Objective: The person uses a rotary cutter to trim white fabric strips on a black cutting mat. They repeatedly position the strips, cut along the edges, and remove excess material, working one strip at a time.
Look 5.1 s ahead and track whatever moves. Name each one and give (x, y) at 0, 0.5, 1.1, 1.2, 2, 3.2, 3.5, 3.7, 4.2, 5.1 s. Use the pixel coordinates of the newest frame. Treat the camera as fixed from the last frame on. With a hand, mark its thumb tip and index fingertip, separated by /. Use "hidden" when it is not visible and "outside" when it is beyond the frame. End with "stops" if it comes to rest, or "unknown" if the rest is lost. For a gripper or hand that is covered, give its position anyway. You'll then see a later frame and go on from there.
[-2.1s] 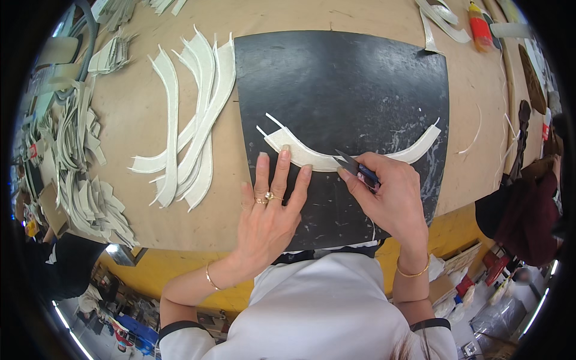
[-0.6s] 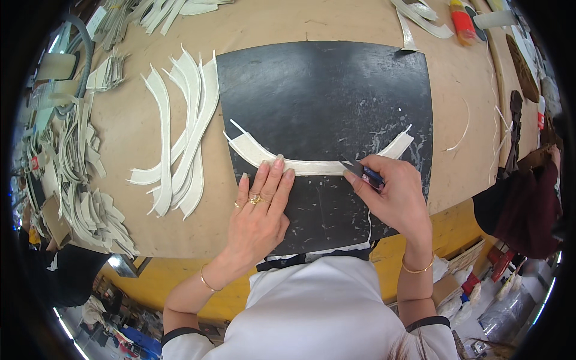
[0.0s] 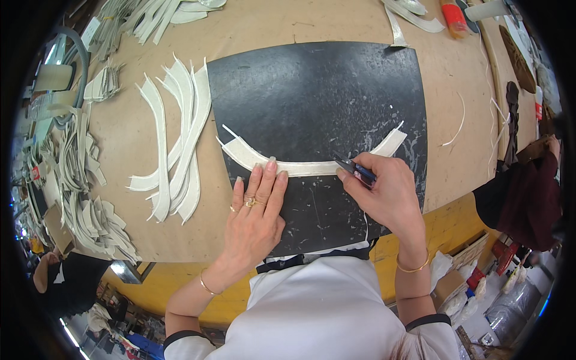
blue-handled thread snips: (356, 171) (351, 167) (352, 172) (352, 172) (357, 172) (340, 172) (352, 172) (352, 172) (344, 169) (340, 173)
curved white fabric strip with taped edges: (315, 168) (314, 169) (313, 173) (313, 173) (317, 170) (286, 160) (288, 161) (287, 162) (282, 160) (267, 158)
thin white tape: (365, 221) (365, 221) (365, 226) (365, 226) (369, 224) (364, 236) (367, 229) (368, 229) (368, 233) (362, 231)
left hand: (268, 214)/(281, 172) (329, 223)/(343, 191) (314, 237)/(297, 190) (314, 237)/(297, 189) (331, 208)/(302, 176) (319, 216)/(304, 169) (320, 217)/(313, 174) (320, 216)/(315, 176) (333, 221)/(321, 181) (319, 216)/(296, 172)
right hand: (344, 173)/(356, 177) (346, 174)/(358, 180) (344, 178)/(357, 183) (344, 179)/(357, 183) (350, 177)/(360, 181) (331, 177)/(341, 173) (342, 178)/(350, 171) (342, 177)/(351, 174) (334, 175)/(343, 173) (333, 179)/(338, 169)

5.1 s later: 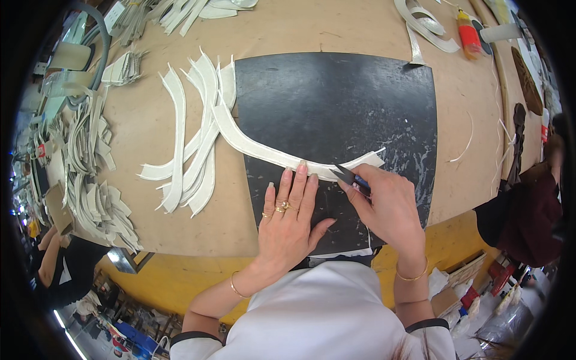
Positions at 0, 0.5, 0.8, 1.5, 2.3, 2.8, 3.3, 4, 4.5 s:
blue-handled thread snips: (353, 180) (352, 175) (349, 176) (359, 184) (360, 184) (359, 180) (332, 178) (327, 182) (332, 184)
curved white fabric strip with taped edges: (284, 159) (280, 161) (279, 160) (279, 172) (278, 173) (276, 173) (262, 171) stops
left hand: (328, 220)/(310, 176) (335, 217)/(326, 179) (330, 215)/(321, 179) (326, 225)/(325, 188) (325, 225)/(321, 187) (329, 221)/(325, 187) (319, 215)/(314, 185) stops
right hand: (346, 185)/(351, 176) (349, 183)/(354, 180) (345, 183)/(351, 179) (356, 191)/(360, 180) (360, 192)/(361, 180) (357, 186)/(362, 176) (337, 185)/(342, 181) (329, 188)/(331, 180) (341, 192)/(342, 180)

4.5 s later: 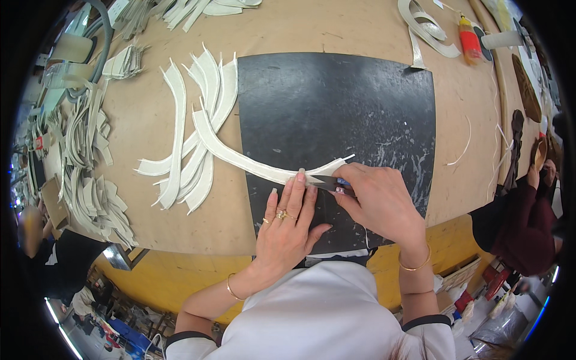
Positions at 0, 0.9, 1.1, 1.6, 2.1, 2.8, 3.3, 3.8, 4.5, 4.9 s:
blue-handled thread snips: (330, 184) (328, 190) (338, 180) (334, 177) (355, 165) (357, 170) (361, 162) (358, 160) (354, 155) (353, 155)
thin white tape: (366, 238) (366, 245) (366, 235) (366, 232) (377, 217) (379, 221) (381, 213) (381, 210) stops
left hand: (325, 226)/(310, 187) (320, 222)/(307, 186) (321, 222)/(308, 185) (327, 218)/(318, 184) (333, 217)/(323, 183) (343, 224)/(322, 183) (344, 215)/(325, 177) (344, 213)/(328, 178) (338, 218)/(326, 183) (346, 211)/(336, 172)
right hand: (339, 192)/(340, 180) (336, 197)/(339, 186) (341, 189)/(342, 176) (343, 185)/(347, 174) (357, 170)/(365, 165) (359, 179)/(363, 170) (362, 171)/(366, 162) (361, 169)/(365, 161) (357, 164)/(363, 156) (358, 164)/(363, 156)

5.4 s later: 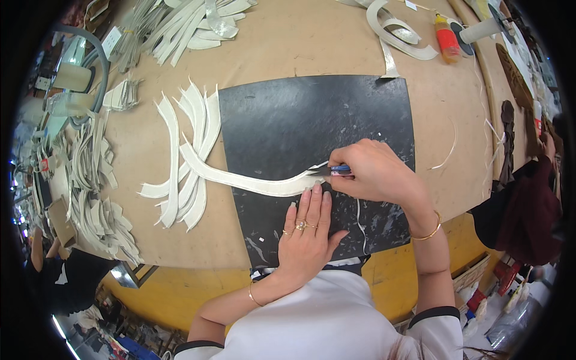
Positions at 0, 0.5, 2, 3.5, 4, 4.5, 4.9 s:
blue-handled thread snips: (331, 170) (330, 171) (349, 165) (381, 164) (380, 161) (362, 148) (422, 144)
curved white fabric strip with taped edges: (245, 183) (244, 181) (244, 178) (241, 183) (248, 194) (179, 182) (188, 174)
thin white tape: (358, 219) (359, 219) (384, 115) stops
left hand: (341, 230)/(323, 195) (341, 224)/(329, 192) (332, 207)/(327, 185) (306, 201)/(294, 177) (307, 197)/(294, 193) (161, 208)/(155, 205) (290, 81)/(293, 60)
right hand: (336, 177)/(341, 171) (339, 177)/(344, 169) (351, 172)/(356, 159) (377, 165)/(384, 166) (378, 165)/(385, 168) (363, 148)/(369, 147) (429, 145)/(420, 143)

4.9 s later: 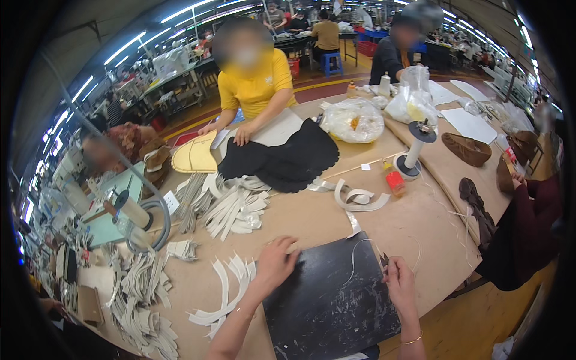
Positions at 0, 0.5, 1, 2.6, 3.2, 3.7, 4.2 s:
blue-handled thread snips: (386, 265) (390, 230) (351, 234) (371, 333) outside (415, 312) (349, 323)
plain curved white fabric strip: (347, 206) (364, 210) (298, 251) (337, 307) stops
thin white tape: (354, 255) (354, 255) hidden (352, 338) (342, 337) (349, 335) (315, 320)
left hand: (296, 252)/(295, 239) (328, 223)/(330, 216) (283, 260)/(283, 261) (344, 333)/(352, 329) (315, 314)/(314, 319) (332, 326)/(333, 326) (319, 325)/(320, 317)
right hand: (390, 263)/(385, 265) (382, 233)/(384, 224) (343, 240)/(343, 232) (355, 339)/(353, 344) outside (397, 312)/(396, 306) (324, 329)/(321, 322)

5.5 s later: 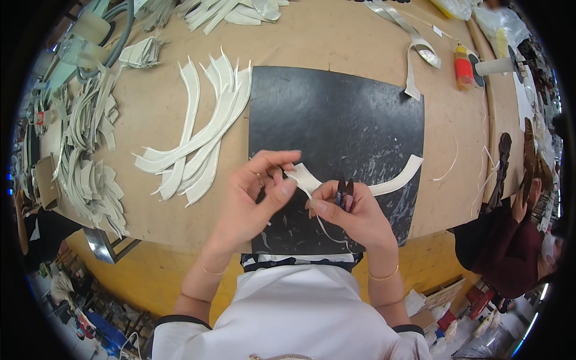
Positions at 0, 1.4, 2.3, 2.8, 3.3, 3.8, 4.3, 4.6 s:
blue-handled thread snips: (345, 195) (418, 264) (348, 239) (334, 205) (312, 211) stops
thin white tape: (318, 219) (350, 260) (305, 225) (310, 180) (310, 178) (310, 177) (309, 173) (312, 178)
left hand: (297, 185)/(301, 167) (300, 256)/(295, 253) (290, 219)/(297, 210) (295, 170)/(292, 162) (293, 166)/(291, 156) (292, 165)/(291, 154) (291, 165)/(290, 151) (279, 198)/(300, 177)
right hand: (310, 204)/(306, 204) (399, 267)/(398, 261) (312, 240)/(311, 233) (320, 200)/(317, 180) (320, 211)/(308, 176) (321, 211)/(308, 175) (318, 209)/(307, 176) (325, 211)/(312, 184)

